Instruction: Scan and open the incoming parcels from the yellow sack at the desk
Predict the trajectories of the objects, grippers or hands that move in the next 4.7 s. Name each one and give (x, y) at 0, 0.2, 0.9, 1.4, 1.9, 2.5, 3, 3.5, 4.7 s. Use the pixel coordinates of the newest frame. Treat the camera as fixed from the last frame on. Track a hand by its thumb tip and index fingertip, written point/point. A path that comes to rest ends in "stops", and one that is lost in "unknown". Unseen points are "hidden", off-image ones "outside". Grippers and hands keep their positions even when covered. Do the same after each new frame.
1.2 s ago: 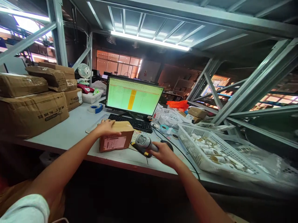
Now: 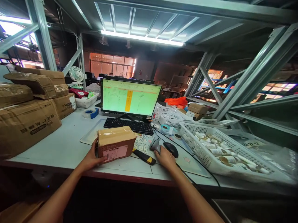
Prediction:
larger brown cardboard parcel: (116, 144) (115, 144) (116, 145) (117, 144) (112, 139) (101, 142) (97, 137) (114, 149) (115, 155)
grey barcode scanner: (156, 146) (156, 142) hidden hidden (159, 158) stops
black and yellow utility knife: (144, 157) (144, 157) (144, 157) (144, 157) (138, 152) (124, 149) (125, 163) (150, 148) hidden
left hand: (106, 156)/(98, 137) (106, 156)/(98, 137) (106, 156)/(98, 137) (106, 157)/(98, 136) (104, 152)/(93, 130) (98, 156)/(104, 133) (96, 150)/(91, 129) (104, 165)/(101, 143) (102, 167)/(104, 149)
right hand: (156, 150)/(160, 150) (155, 140)/(158, 139) (142, 133)/(143, 129) (136, 136)/(137, 131) (138, 154)/(139, 153) (121, 141)/(121, 149) (122, 156)/(122, 164) (140, 137)/(141, 142) (104, 135)/(104, 135)

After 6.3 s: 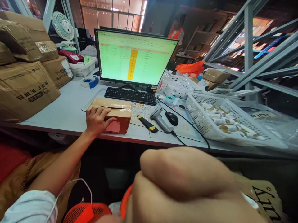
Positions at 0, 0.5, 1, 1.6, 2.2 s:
left hand: (115, 119)/(110, 111) (115, 118)/(109, 111) (113, 117)/(109, 111) (116, 119)/(110, 112) (108, 121)/(109, 115)

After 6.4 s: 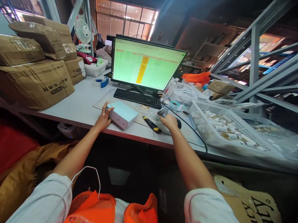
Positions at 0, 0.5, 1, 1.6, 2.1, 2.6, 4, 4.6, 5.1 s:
grey barcode scanner: (164, 115) (132, 96) (140, 99) (165, 105) (165, 117) (165, 117) hidden hidden hidden
white and pink product box: (122, 115) (124, 116) (125, 116) (114, 102) (114, 102) (109, 100) hidden hidden hidden
left hand: (110, 118)/(113, 107) (115, 120)/(109, 104) (113, 121)/(113, 109) (109, 111)/(100, 104) (110, 110)/(100, 105) (108, 109)/(99, 106) (52, 179)/(51, 183) unknown
right hand: (161, 117)/(164, 117) (130, 102)/(139, 104) (138, 104)/(142, 106) (160, 108)/(162, 107) (146, 104)/(147, 104) (121, 114)/(121, 114) (120, 114)/(121, 112) stops

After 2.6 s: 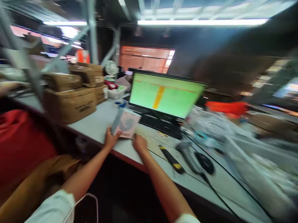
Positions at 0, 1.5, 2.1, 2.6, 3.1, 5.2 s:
small cardboard parcel with orange-marked label: hidden hidden hidden (48, 178) (117, 139) (141, 136)
left hand: (123, 132)/(115, 127) (52, 197)/(49, 202) unknown
right hand: (135, 139)/(135, 139) (135, 139)/(135, 137) (135, 139)/(136, 137) (135, 139)/(136, 137) (173, 145)/(173, 141) unknown

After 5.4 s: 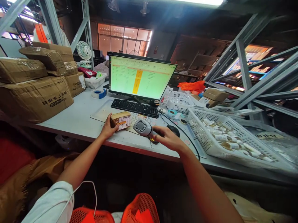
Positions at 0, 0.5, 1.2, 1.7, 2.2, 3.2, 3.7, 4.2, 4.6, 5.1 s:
grey barcode scanner: (145, 129) (138, 136) (138, 139) (142, 131) (159, 124) (160, 127) stops
black and yellow utility knife: (154, 140) (154, 140) (154, 140) (154, 140) (154, 140) (154, 140) (144, 131) (126, 129) (125, 128) (123, 132)
small cardboard parcel with orange-marked label: (121, 121) (122, 122) (123, 123) (123, 123) (119, 121) (119, 122) (113, 122) (114, 122) (114, 122) (107, 120)
left hand: (118, 125)/(112, 113) (120, 131)/(111, 113) (118, 130)/(113, 114) (118, 130)/(112, 114) (118, 128)/(106, 113) (118, 127)/(112, 115) (110, 128)/(112, 117) (112, 129)/(116, 120) (112, 129)/(115, 121) (108, 125)/(100, 116)
right hand: (153, 136)/(146, 132) (147, 144)/(140, 139) (149, 146)/(140, 141) (150, 137)/(144, 132) (160, 123)/(164, 122) (140, 117)/(142, 114) (145, 133)/(143, 126) (127, 130)/(122, 123) (125, 132)/(123, 124) (125, 132)/(120, 126)

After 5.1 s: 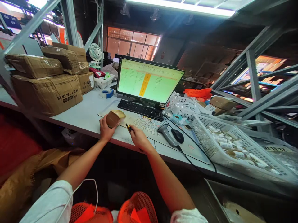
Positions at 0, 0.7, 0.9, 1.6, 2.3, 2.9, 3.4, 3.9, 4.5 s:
black and yellow utility knife: (130, 130) (146, 136) (144, 138) (144, 128) (138, 115) (142, 115) (154, 128) (158, 137) (158, 137)
small cardboard parcel with orange-marked label: (115, 118) (124, 130) (124, 130) (126, 127) stops
left hand: (115, 123)/(108, 114) (121, 136)/(119, 120) (119, 135)/(119, 122) (122, 133)/(119, 120) (123, 133)/(118, 121) (121, 133)/(119, 120) (122, 133)/(119, 120) (122, 134)/(119, 120) (125, 131)/(125, 125)
right hand: (131, 131)/(127, 125) (139, 130)/(140, 131) (139, 132)/(139, 134) (143, 132)/(141, 133) (122, 121)/(122, 119) (131, 123)/(130, 123) (154, 129)/(150, 128) (130, 124)/(130, 117) (126, 126)/(126, 118)

